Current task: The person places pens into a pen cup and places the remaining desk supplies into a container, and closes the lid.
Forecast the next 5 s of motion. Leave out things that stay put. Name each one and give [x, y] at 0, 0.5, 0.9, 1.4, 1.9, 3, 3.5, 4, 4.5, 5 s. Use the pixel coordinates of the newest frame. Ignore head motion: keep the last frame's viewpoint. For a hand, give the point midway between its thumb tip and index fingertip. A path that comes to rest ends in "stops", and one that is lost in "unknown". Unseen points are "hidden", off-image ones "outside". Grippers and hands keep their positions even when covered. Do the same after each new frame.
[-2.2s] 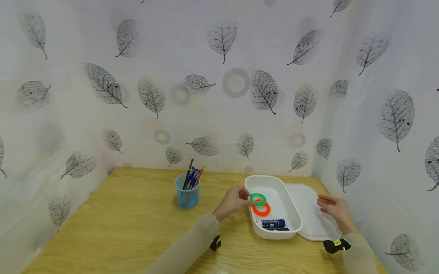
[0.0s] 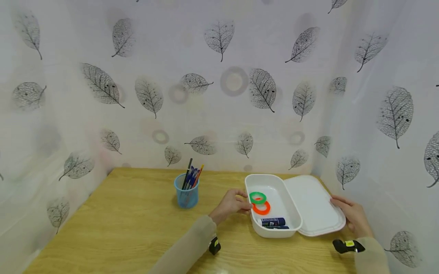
white plastic container lid: [314, 205] [312, 202] [309, 199] [306, 193] [308, 189] [292, 186] [285, 191] [279, 191] [273, 193] [275, 197]
left hand: [250, 202] [250, 202] [251, 203] [251, 203] [251, 203] [252, 203] [252, 203] [250, 199] [248, 189] [256, 190]
right hand: [329, 197] [331, 194] [326, 190] [321, 183] [323, 180] [291, 177] [277, 184] [270, 191] [261, 196] [258, 201]

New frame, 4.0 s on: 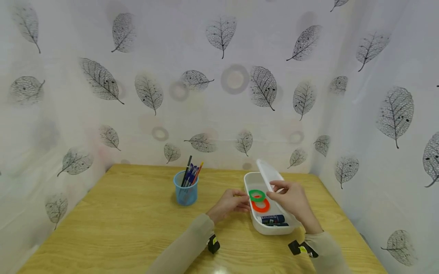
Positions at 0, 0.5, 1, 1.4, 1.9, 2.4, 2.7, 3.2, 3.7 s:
white plastic container lid: [279, 190] [272, 191] [274, 195] [272, 197] [268, 198] stops
left hand: [249, 197] [247, 187] [255, 188] [252, 193] [250, 197] stops
right hand: [269, 189] [261, 194] [257, 199] [255, 200] [271, 193] [286, 190] [286, 193] stops

